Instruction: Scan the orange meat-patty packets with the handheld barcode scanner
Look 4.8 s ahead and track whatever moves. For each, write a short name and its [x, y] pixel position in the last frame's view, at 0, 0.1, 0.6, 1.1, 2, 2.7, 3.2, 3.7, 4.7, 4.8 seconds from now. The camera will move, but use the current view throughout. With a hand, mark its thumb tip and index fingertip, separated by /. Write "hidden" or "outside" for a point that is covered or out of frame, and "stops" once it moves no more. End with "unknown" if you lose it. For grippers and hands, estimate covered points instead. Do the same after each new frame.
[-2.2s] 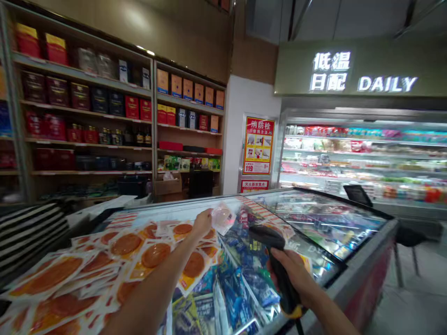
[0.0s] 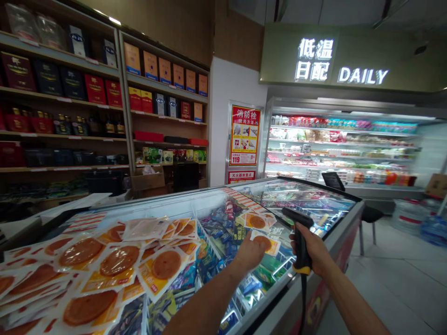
black and yellow barcode scanner: [300, 238] [298, 239] [255, 260] [243, 254] [284, 239] [308, 233] [288, 233] [274, 246] [254, 239] [257, 239]
orange meat-patty packet: [264, 243] [255, 236] [209, 216] [191, 211] [177, 218] [149, 226] [149, 226] [149, 226] [149, 226] hidden
orange meat-patty packet: [256, 221] [256, 221] [256, 221] [256, 221] [256, 221] [256, 221] [236, 235] [228, 217] [161, 221] [160, 225]
orange meat-patty packet: hidden hidden hidden hidden hidden hidden [263, 234] [256, 242] stops
left hand: [260, 249]/[261, 250] [249, 242]/[251, 241] [196, 214]/[199, 213] [176, 211]/[180, 210] [190, 209]/[190, 199] [277, 227]/[275, 218] [266, 258]/[263, 234] [223, 223]/[224, 223] [169, 207]/[174, 199] [152, 216]/[160, 208]
right hand: [296, 225]/[293, 229] [294, 225]/[291, 229] [252, 241]/[247, 249] [239, 237]/[236, 246] [279, 226]/[277, 230] [304, 221]/[301, 225] [285, 221]/[281, 225] [269, 230]/[267, 237] [250, 225]/[248, 233] [254, 225]/[252, 231]

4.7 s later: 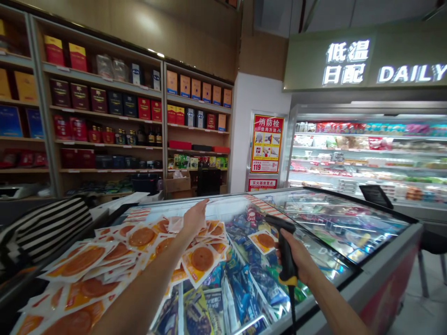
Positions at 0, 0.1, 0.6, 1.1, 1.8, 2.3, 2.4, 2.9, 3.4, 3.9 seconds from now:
black and yellow barcode scanner: [285, 246] [287, 246] [300, 250] [308, 255] [284, 251] [281, 249] [283, 247] [293, 249] [313, 256] [334, 261]
orange meat-patty packet: [196, 219] [195, 223] [186, 225] [186, 225] [186, 225] [186, 225] [186, 225] hidden hidden hidden
orange meat-patty packet: [265, 241] [265, 241] [265, 241] [267, 240] [239, 218] [234, 216] [222, 207] [191, 223] [178, 225] [178, 225]
left hand: [205, 207]/[208, 201] [192, 214]/[197, 207] [225, 231]/[225, 219] [274, 253]/[266, 241] [237, 216]/[237, 216] [228, 212]/[230, 211] [216, 209]/[220, 205] [183, 222]/[190, 215] [244, 236]/[247, 227] [293, 264]/[284, 248]
right hand: [281, 231]/[278, 239] [284, 231]/[281, 237] [295, 236]/[293, 241] [303, 239]/[301, 246] [281, 234]/[275, 241] [278, 232]/[272, 239] [280, 230]/[275, 239] [288, 234]/[287, 241] [306, 241]/[305, 245] [324, 247]/[322, 251]

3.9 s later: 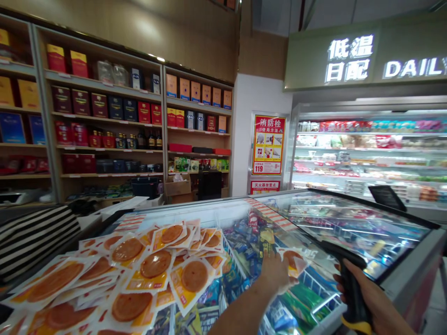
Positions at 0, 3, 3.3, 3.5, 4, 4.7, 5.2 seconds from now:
black and yellow barcode scanner: [349, 282] [275, 263] [271, 259] [268, 258] [266, 251] [252, 243] [206, 234]
orange meat-patty packet: [293, 262] [166, 231] [164, 237] [172, 237] [172, 234] stops
left hand: [300, 282]/[288, 262] [147, 218]/[158, 213] [156, 229]/[171, 222] [172, 244]/[179, 230] [195, 248]/[195, 236] [222, 251]/[226, 244] [207, 247]/[212, 232]
right hand: [336, 264]/[334, 267] [267, 243]/[266, 252] [265, 241]/[263, 249] [261, 240]/[260, 247] [259, 234]/[257, 240] [249, 226]/[248, 232] [204, 226]/[202, 228]

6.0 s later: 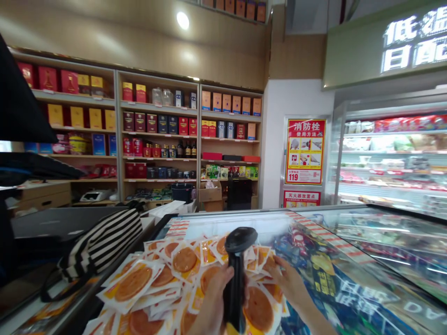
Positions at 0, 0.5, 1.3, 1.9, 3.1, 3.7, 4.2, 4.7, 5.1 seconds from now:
black and yellow barcode scanner: [236, 270] [251, 285] [219, 257] [235, 305] [283, 303] [275, 295] [291, 311] [291, 308] [294, 318]
orange meat-patty packet: [269, 262] [272, 254] [322, 268] [316, 303] [341, 299] [343, 280] [389, 315] [379, 303] [373, 274]
left hand: [234, 268]/[244, 270] [249, 280]/[252, 281] [224, 240]/[231, 251] [240, 282]/[245, 311] [285, 280]/[291, 301] [276, 270]/[282, 290] [292, 290]/[303, 299] [294, 288]/[302, 293] [304, 298]/[309, 321]
right hand: [271, 268]/[269, 259] [274, 261]/[272, 252] [331, 273]/[327, 268] [320, 308]/[315, 313] [354, 292]/[349, 291] [354, 280]/[354, 280] [387, 306]/[396, 309] [381, 298]/[390, 301] [376, 283]/[383, 286]

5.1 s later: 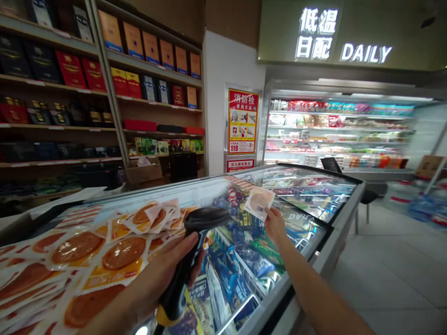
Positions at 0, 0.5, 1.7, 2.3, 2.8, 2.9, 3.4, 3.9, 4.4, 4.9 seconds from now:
black and yellow barcode scanner: [190, 253] [187, 248] [179, 238] [184, 246] [192, 244] [193, 244] [193, 253] [166, 237] [131, 253] [141, 256]
orange meat-patty packet: [259, 202] [255, 204] [246, 201] [231, 222] [247, 203] [248, 206] [249, 207] [269, 205] [287, 212] [287, 212]
left hand: [200, 234]/[205, 249] [196, 230]/[200, 246] [184, 223]/[187, 234] [189, 227]/[195, 242] unknown
right hand: [265, 208]/[268, 209] [262, 209]/[264, 209] [249, 208]/[252, 206] [231, 228]/[231, 219] [253, 203]/[249, 206] [259, 202]/[254, 204] [259, 204]/[255, 205] [263, 204]/[261, 203] [247, 210]/[244, 205] [195, 218]/[188, 217]

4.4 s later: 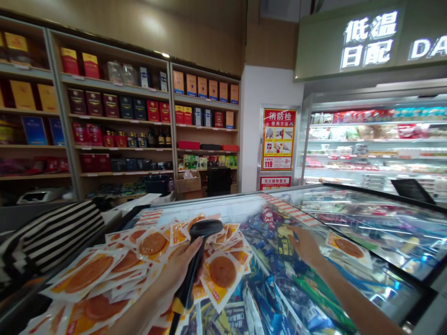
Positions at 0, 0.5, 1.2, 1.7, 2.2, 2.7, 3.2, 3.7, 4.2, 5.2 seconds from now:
black and yellow barcode scanner: [196, 257] [201, 261] [211, 267] [220, 274] [228, 256] [233, 256] [235, 255] [229, 253] [217, 253] [212, 262]
orange meat-patty packet: hidden [233, 231] [271, 228] [272, 233] [275, 233] [277, 234] [277, 233] [302, 226] [336, 246] [340, 247]
left hand: [206, 240]/[206, 257] [206, 244]/[209, 266] [215, 250]/[219, 273] [223, 257]/[229, 276] [232, 242]/[235, 260] [239, 240]/[240, 255] [239, 239]/[243, 254] [236, 235]/[238, 250] [224, 235]/[225, 252] [219, 240]/[221, 261]
right hand: [291, 236]/[287, 229] [237, 234]/[230, 231] [283, 235]/[280, 233] [282, 239]/[279, 236] [285, 240]/[282, 235] [287, 240]/[284, 235] [288, 240]/[285, 236] [313, 235]/[311, 228] [339, 256]/[329, 244] [283, 227]/[277, 231]

